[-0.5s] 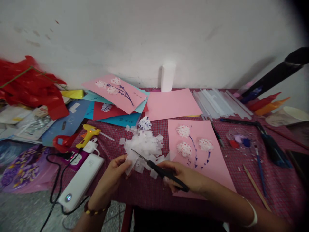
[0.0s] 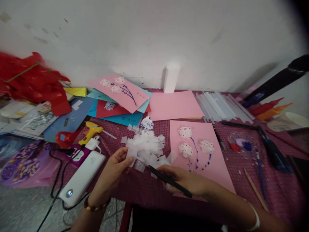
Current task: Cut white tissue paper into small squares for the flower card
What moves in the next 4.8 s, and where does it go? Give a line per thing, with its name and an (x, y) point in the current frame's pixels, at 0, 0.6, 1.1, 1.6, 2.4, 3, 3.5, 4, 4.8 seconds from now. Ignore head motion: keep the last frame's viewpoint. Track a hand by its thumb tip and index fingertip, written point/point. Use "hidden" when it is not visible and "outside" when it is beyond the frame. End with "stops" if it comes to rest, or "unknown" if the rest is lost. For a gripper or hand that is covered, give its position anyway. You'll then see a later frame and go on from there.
black-handled scissors: (163, 176) (157, 171) (165, 166) (175, 174) (196, 191) (172, 191) (166, 189) (165, 188) (167, 186)
white tissue paper strip: hidden hidden hidden hidden (144, 160) (134, 171) (138, 170) (136, 173) (139, 173)
left hand: (136, 158)/(133, 152) (137, 158)/(135, 149) (139, 157)/(139, 141) (135, 151)/(134, 142) (143, 163)/(139, 165) (121, 184)/(125, 159) (135, 170)/(130, 176) (138, 173)/(137, 175) (140, 170)/(137, 177)
right hand: (163, 193)/(154, 179) (161, 182)/(155, 176) (178, 170)/(162, 176) unknown

